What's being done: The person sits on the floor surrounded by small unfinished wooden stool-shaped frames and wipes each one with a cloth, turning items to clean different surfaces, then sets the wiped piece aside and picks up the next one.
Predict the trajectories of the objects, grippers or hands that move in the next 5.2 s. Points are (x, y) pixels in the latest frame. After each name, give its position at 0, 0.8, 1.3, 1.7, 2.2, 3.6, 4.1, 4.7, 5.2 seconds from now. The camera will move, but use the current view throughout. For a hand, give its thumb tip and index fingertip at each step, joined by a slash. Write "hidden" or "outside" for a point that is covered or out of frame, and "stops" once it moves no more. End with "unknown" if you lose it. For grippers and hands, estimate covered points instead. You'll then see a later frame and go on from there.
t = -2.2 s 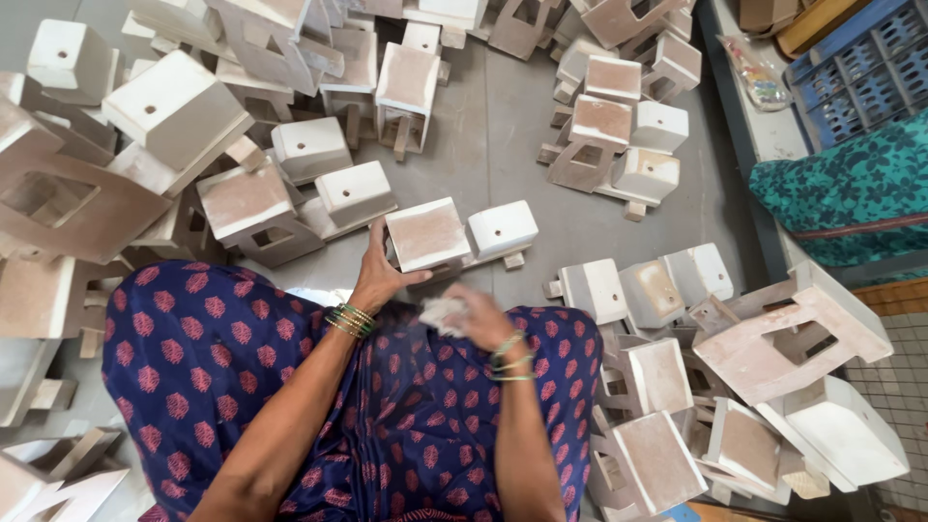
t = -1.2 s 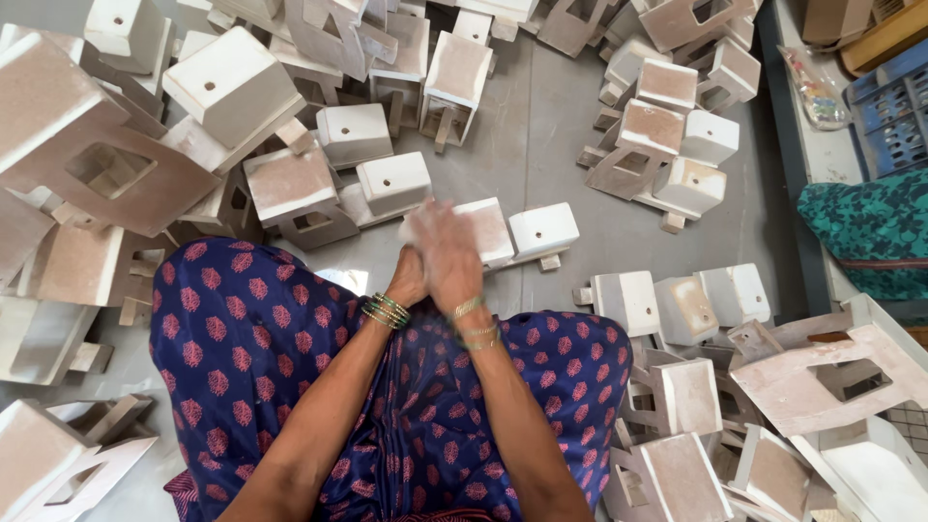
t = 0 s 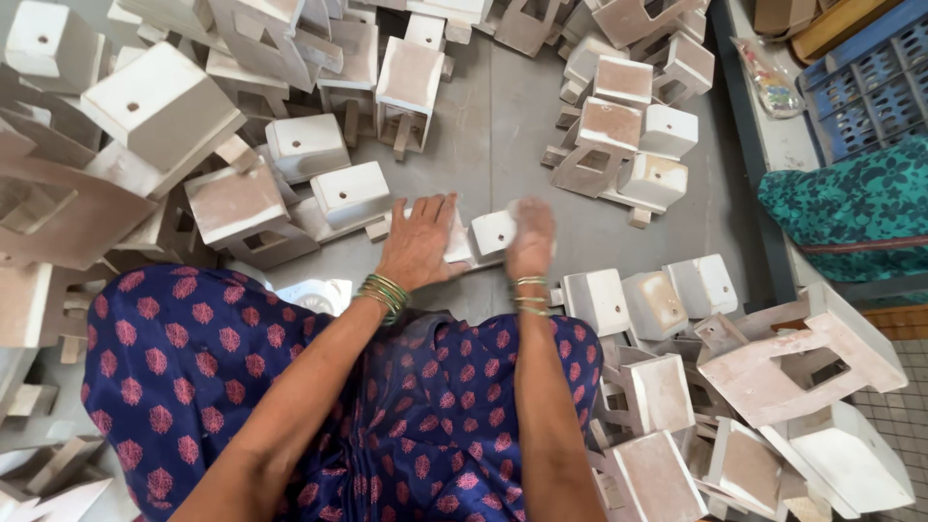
grey wiping cloth: (522, 220) (487, 270) (482, 283) (477, 287) (476, 224) (480, 240) (448, 217) (443, 234) (484, 273)
left hand: (466, 268)/(449, 195) (469, 273)/(447, 198) (471, 273)/(447, 198) (470, 272)/(450, 196) (460, 270)/(451, 194) (466, 269)/(452, 196) (431, 296)/(383, 206) (432, 277)/(400, 212) (433, 272)/(394, 220)
right hand: (520, 226)/(520, 192) (490, 252)/(509, 247) (488, 252)/(501, 243) (477, 275)/(491, 261) (473, 254)/(460, 226) (474, 271)/(470, 242) (453, 262)/(465, 212) (436, 256)/(449, 219) (533, 263)/(543, 247)

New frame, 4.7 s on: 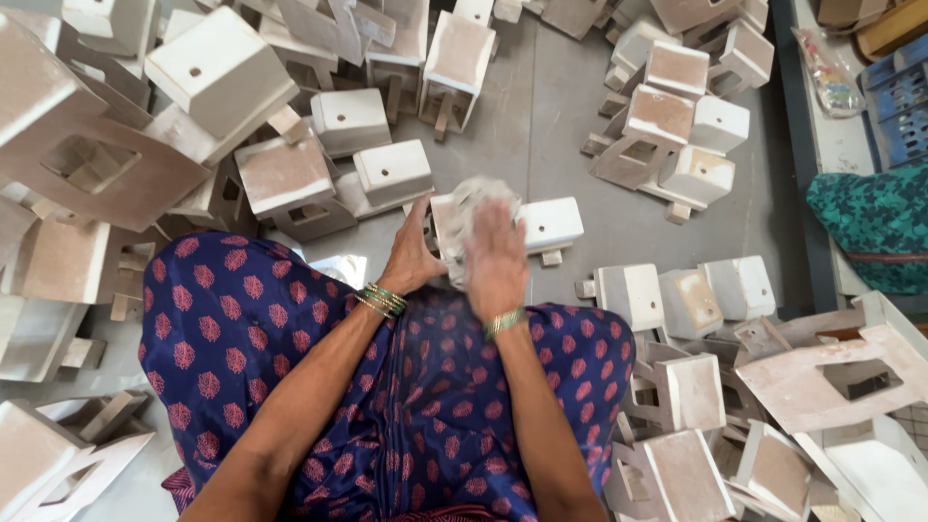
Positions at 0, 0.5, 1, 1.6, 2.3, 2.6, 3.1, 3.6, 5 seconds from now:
white and brown wooden toy vehicle body: (505, 229) (492, 221) (490, 240) (499, 235) (490, 230) (482, 230) (480, 227) (481, 235) (477, 242)
grey wiping cloth: (476, 218) (514, 260) (445, 228) (473, 200) (458, 212) (468, 258) (469, 247) (478, 264) (512, 272)
left hand: (461, 260)/(433, 193) (463, 255)/(426, 200) (423, 216)/(406, 205) (443, 232)/(417, 199) (426, 213)/(405, 208) (417, 209)/(401, 209) (428, 217)/(405, 205) (441, 225)/(409, 201) (430, 226)/(401, 208)
right hand: (467, 240)/(483, 203) (565, 253)/(575, 237) (447, 253)/(436, 218) (468, 240)/(456, 198) (451, 226)/(446, 199) (485, 290)/(463, 273) (455, 298)/(453, 230) (490, 283)/(490, 248) (528, 275)/(528, 252)

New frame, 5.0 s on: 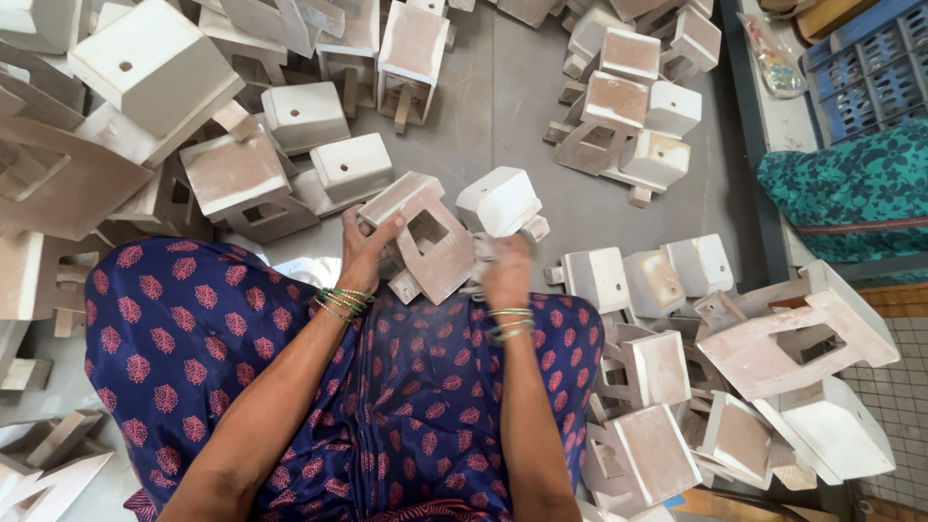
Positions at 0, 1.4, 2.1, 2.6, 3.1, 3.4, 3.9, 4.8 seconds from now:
white and brown wooden toy vehicle body: (447, 235) (483, 221) (505, 226) (510, 227) (481, 228) (486, 212) (488, 213) (487, 229)
grey wiping cloth: (484, 264) hidden (512, 270) (526, 260) (540, 249) (476, 223) (475, 241) (474, 273)
left hand: (397, 221)/(367, 204) (475, 194)/(441, 147) (514, 209)/(503, 172) (509, 251)/(506, 205) (492, 186)/(470, 160) (493, 178)/(470, 150) (488, 196)/(476, 155) (487, 204)/(477, 160)
right hand: (500, 265)/(499, 243) (505, 251)/(490, 243) (521, 284)/(531, 261) (488, 263)/(489, 246) (567, 268)/(562, 247) (490, 240)/(480, 214) (480, 240)/(485, 236) (488, 277)/(484, 246)

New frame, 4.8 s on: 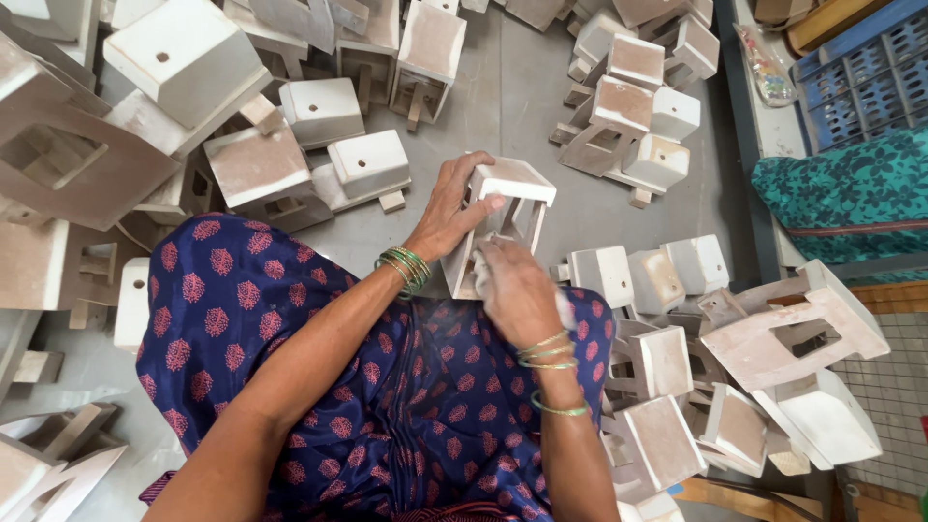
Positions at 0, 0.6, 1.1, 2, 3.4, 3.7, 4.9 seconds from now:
grey wiping cloth: (484, 270) (489, 282) (549, 311) (510, 308) (490, 290) (535, 279) (508, 295)
left hand: (499, 202)/(488, 159) (502, 211)/(490, 164) (501, 205)/(490, 160) (498, 198)/(488, 157) (511, 189)/(496, 152) (510, 185)/(491, 147) (514, 198)/(485, 151)
right hand: (498, 273)/(494, 243) (483, 318)/(482, 264) (545, 282)/(566, 259) (524, 306)/(524, 280) (467, 348)/(448, 334) (569, 268)/(572, 246) (569, 269)/(559, 268)

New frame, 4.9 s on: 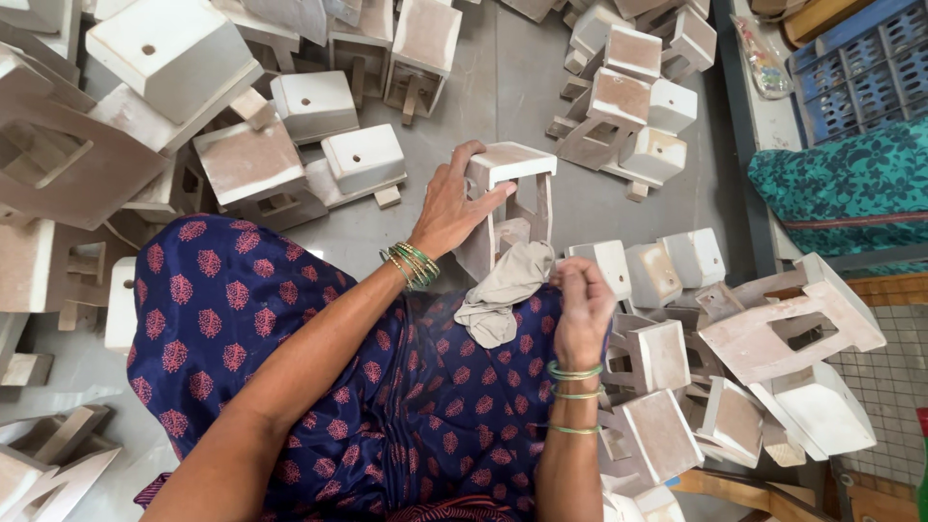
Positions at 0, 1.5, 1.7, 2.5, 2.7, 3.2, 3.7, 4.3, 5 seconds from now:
grey wiping cloth: (506, 290) (530, 244) (521, 253) (506, 271) (521, 320) (529, 258) (536, 282) (526, 309) (512, 324)
right hand: (567, 264)/(557, 263) (552, 271)/(550, 243) (496, 292)/(496, 241) (528, 297)/(516, 272) (547, 343)/(550, 319) (549, 294)/(541, 253) (516, 304)/(530, 248) (511, 317)/(531, 271) (507, 320)/(524, 278)

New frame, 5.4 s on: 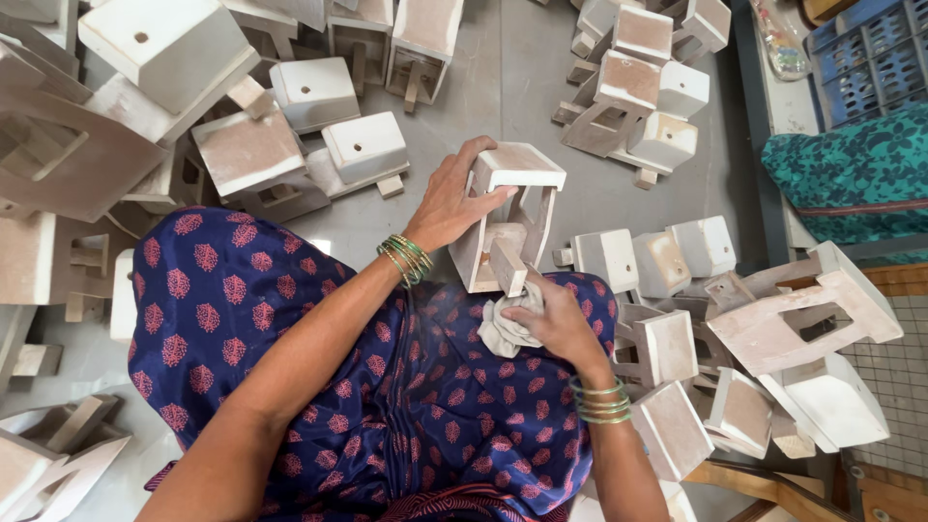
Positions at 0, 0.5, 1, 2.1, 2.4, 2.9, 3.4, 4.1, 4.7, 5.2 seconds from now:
white and brown wooden toy vehicle body: (508, 216) (510, 217) (507, 200) (512, 201) (512, 205) (512, 197) (510, 199) (507, 197) stops
grey wiping cloth: (509, 323) (512, 328) (522, 265) (487, 250) (479, 265) (488, 245) (482, 259) (485, 261) (585, 228) (542, 285)
left hand: (513, 196)/(492, 144) (518, 199)/(496, 145) (512, 173)/(490, 129) (516, 186)/(493, 137) (518, 197)/(498, 141) (515, 181)/(494, 132) (512, 181)/(493, 133) (510, 179)/(489, 132) (505, 163)/(488, 125) (505, 163)/(487, 124)
right hand: (505, 310)/(510, 276) (518, 317)/(531, 302) (520, 295)/(536, 267) (493, 245)/(502, 226) (470, 301)/(491, 253) (513, 264)/(507, 244) (497, 278)/(494, 269) (497, 256)/(502, 253) (582, 254)/(603, 243) (535, 298)/(551, 284)

